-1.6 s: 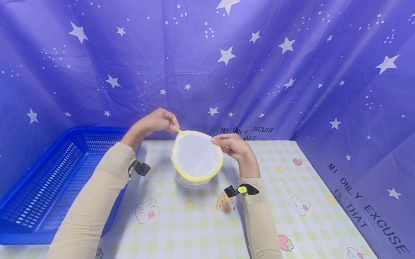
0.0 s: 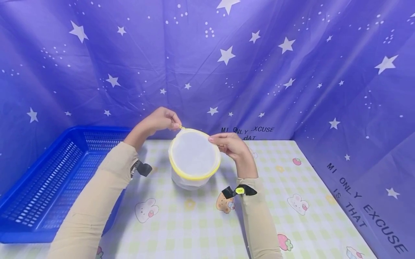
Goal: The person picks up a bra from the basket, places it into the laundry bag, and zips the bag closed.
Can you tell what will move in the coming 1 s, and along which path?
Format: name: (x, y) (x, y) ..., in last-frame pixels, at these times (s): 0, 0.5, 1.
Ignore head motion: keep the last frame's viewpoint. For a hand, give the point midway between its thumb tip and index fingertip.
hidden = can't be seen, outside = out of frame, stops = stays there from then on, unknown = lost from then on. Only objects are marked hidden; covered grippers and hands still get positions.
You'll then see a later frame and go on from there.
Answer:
left hand: (183, 127) (188, 128) (178, 141)

